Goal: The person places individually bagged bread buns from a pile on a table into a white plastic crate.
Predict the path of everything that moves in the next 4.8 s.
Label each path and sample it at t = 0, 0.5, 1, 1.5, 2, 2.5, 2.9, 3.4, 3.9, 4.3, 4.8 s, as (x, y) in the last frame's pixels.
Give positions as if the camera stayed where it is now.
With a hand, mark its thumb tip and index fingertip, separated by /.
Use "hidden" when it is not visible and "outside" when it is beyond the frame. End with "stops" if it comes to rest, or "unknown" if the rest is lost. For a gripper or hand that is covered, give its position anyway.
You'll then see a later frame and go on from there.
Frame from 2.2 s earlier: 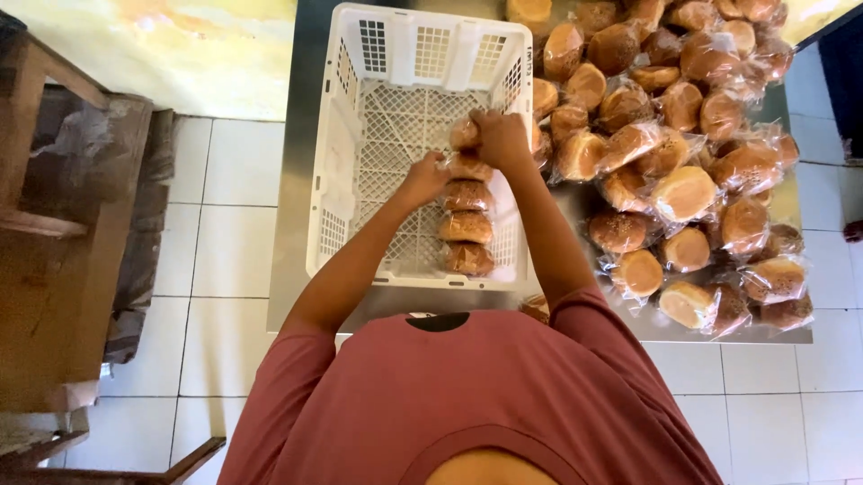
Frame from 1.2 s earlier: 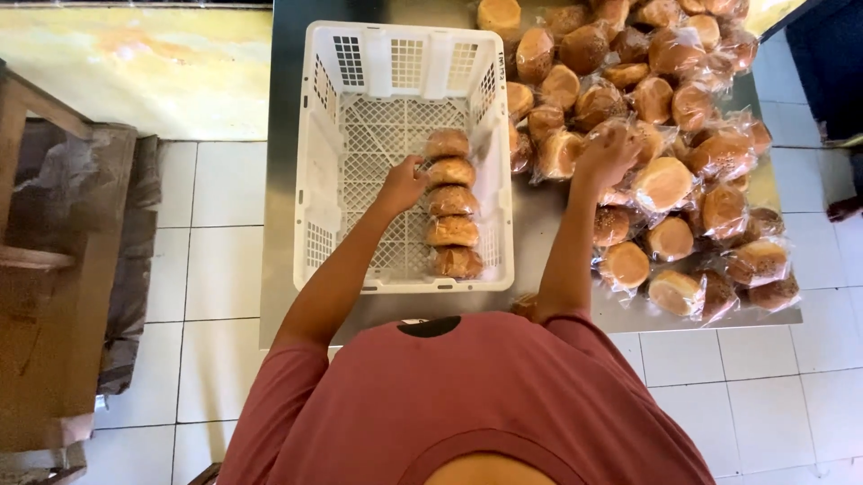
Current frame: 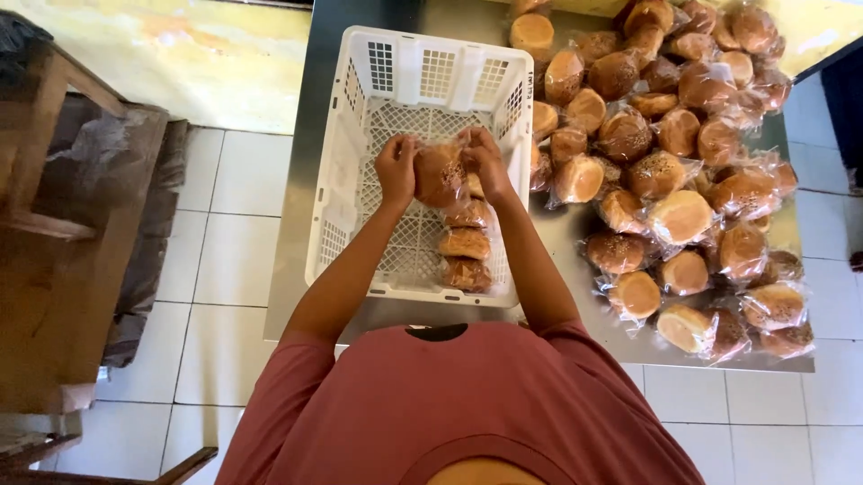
bagged sesame bun: (440, 174) (439, 177) (457, 171) (453, 174) (447, 172) (415, 141) (426, 144) (409, 146) (432, 162) (428, 172) (437, 183)
left hand: (409, 139)/(414, 141) (403, 138)/(407, 140) (381, 130)/(391, 136) (422, 140)/(426, 148) (413, 137)/(413, 150) (364, 124)/(371, 132) (376, 125)/(383, 141) (349, 119)/(361, 128) (397, 126)/(406, 134) (397, 129)/(401, 142) (393, 141)/(401, 146)
right hand: (466, 151)/(462, 135) (464, 140)/(458, 139) (498, 129)/(496, 132) (496, 131)/(494, 134) (478, 139)/(473, 147) (458, 160)/(451, 171) (471, 141)/(467, 161) (464, 153)/(462, 165) (473, 146)/(470, 129) (458, 152)/(456, 146) (470, 138)/(469, 149)

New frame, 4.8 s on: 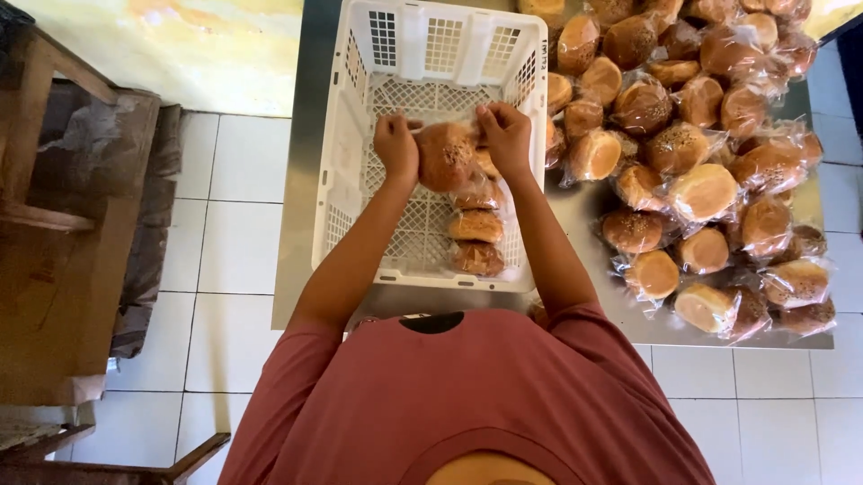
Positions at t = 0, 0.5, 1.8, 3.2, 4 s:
bagged sesame bun: (446, 156) (431, 157) (479, 101) stops
bagged sesame bun: hidden hidden hidden (412, 79) (422, 99)
left hand: (399, 113)/(407, 118) (400, 118)/(407, 122) (418, 114)/(422, 114) (382, 75)/(407, 68) (389, 83)/(404, 76)
right hand: (481, 107)/(480, 119) (458, 172)/(427, 135) (492, 84)/(502, 62) (433, 132)/(423, 122) (469, 101)/(466, 104)

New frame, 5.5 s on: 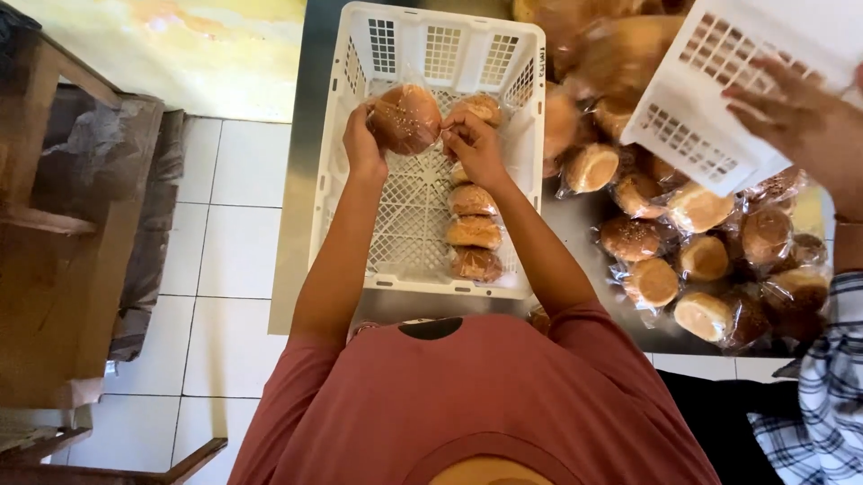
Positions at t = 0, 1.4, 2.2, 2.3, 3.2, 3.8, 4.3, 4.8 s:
bagged sesame bun: (406, 119) (439, 137) (442, 112) (435, 110) (441, 146) (406, 124) (428, 126) (485, 52)
left hand: (362, 106)/(371, 99) (397, 107)/(410, 106) (407, 107)/(417, 108) (400, 103)/(405, 101) (417, 115)/(423, 120) (368, 102)/(375, 100) (389, 107)/(400, 108) (389, 106)/(397, 99)
right hand: (445, 133)/(443, 128) (475, 111)/(469, 118) (491, 99)/(488, 105) (482, 106)/(482, 110) (467, 118)/(465, 112) (435, 146)/(460, 95) (430, 171)/(430, 108) (493, 68)/(488, 28)

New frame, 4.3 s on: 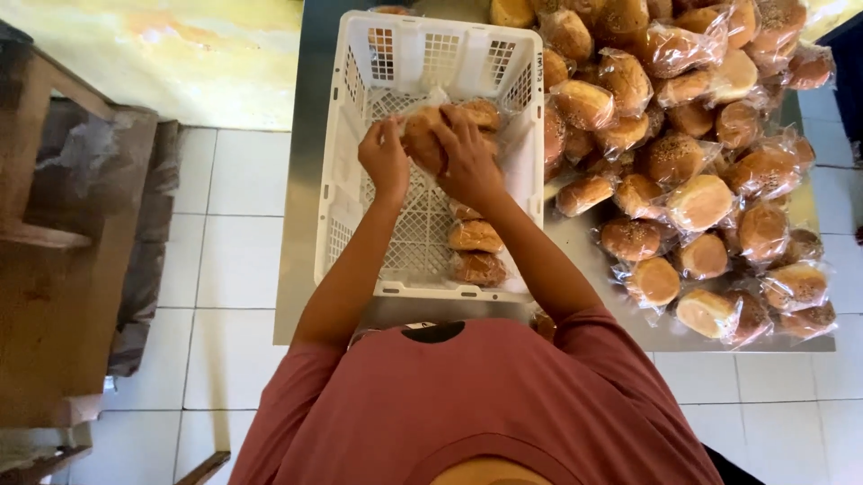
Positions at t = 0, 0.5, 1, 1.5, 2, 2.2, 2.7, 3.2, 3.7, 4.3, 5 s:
bagged sesame bun: (429, 136) (482, 60) (474, 80) (474, 94) stops
bagged sesame bun: (583, 104) (583, 104) (583, 104) (583, 104) (582, 109) (587, 120) (495, 153) (481, 187) (471, 189) (465, 171) (430, 162)
left hand: (389, 118)/(400, 118) (389, 117)/(397, 110) (396, 115)/(404, 113) (399, 117)/(407, 118) (417, 128)/(423, 128) (426, 132)/(429, 133) (466, 173)/(478, 121) (468, 166)/(465, 149) (438, 140)/(453, 152) (416, 138)/(433, 149) (406, 127)/(416, 132)
right hand: (430, 180)/(430, 119) (490, 77)/(486, 39) (463, 89)/(465, 69) (525, 69)/(527, 50) (601, 117)/(603, 119) (612, 107)/(611, 108) (539, 147)/(542, 146) (515, 168)/(512, 164) (517, 176)/(509, 177) (507, 173)/(503, 179) (471, 130)/(467, 129)

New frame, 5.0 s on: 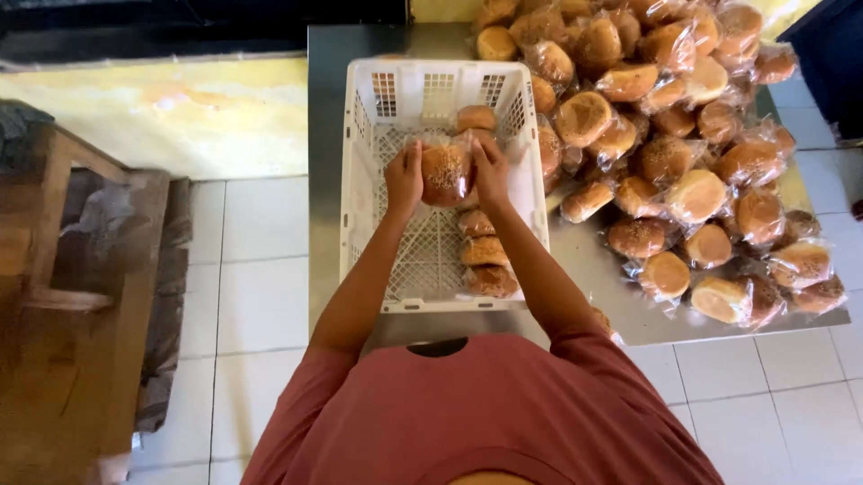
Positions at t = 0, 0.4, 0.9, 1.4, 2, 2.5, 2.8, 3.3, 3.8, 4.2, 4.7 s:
bagged sesame bun: (445, 172) (443, 167) (444, 169) (445, 176) (443, 168) (461, 169) (429, 156) (441, 164) (437, 257) (449, 272) (448, 273)
left hand: (417, 144)/(426, 148) (418, 137)/(429, 141) (411, 138)/(426, 143) (402, 152)/(421, 156) (398, 142)/(418, 148) (428, 145)/(432, 154) (389, 134)/(398, 137) (461, 159)/(408, 107) (444, 272)/(423, 233) (448, 291)/(446, 258) (447, 293)/(447, 263)
right hand: (477, 140)/(472, 140) (464, 142)/(464, 135) (474, 135)/(474, 136) (466, 133)/(466, 141) (477, 131)/(473, 136) (491, 125)/(487, 126) (515, 119)/(511, 114) (455, 141)/(457, 125) (431, 219)/(444, 220) (429, 196)/(436, 195) (431, 173)/(429, 178)

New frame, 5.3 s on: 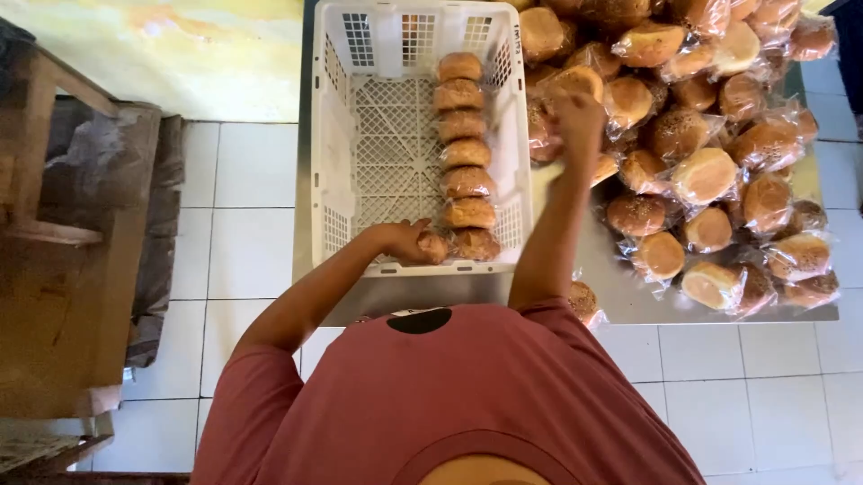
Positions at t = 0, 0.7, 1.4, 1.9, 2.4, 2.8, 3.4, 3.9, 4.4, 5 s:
bagged bun with dense seed topping: (542, 133) (537, 130) (499, 197) (451, 226) (421, 201) (422, 207) (427, 216) (435, 197) (427, 193) (411, 191)
left hand: (437, 265)/(426, 218) (429, 248)/(412, 217) (454, 199)/(439, 156) (395, 187)/(418, 194) (353, 180)/(380, 181) (354, 176)/(380, 183) (365, 180)/(392, 188) (389, 192)/(397, 194) (380, 192)/(386, 194) (404, 193)/(383, 164)
right hand: (553, 90)/(548, 101) (546, 132)/(547, 136) (563, 171)/(556, 178) (509, 186)/(512, 192) (469, 211)/(461, 222) (477, 218)/(481, 236) (476, 209)/(470, 225) (483, 202)/(480, 218) (474, 192)/(468, 204) (429, 216)/(439, 170)

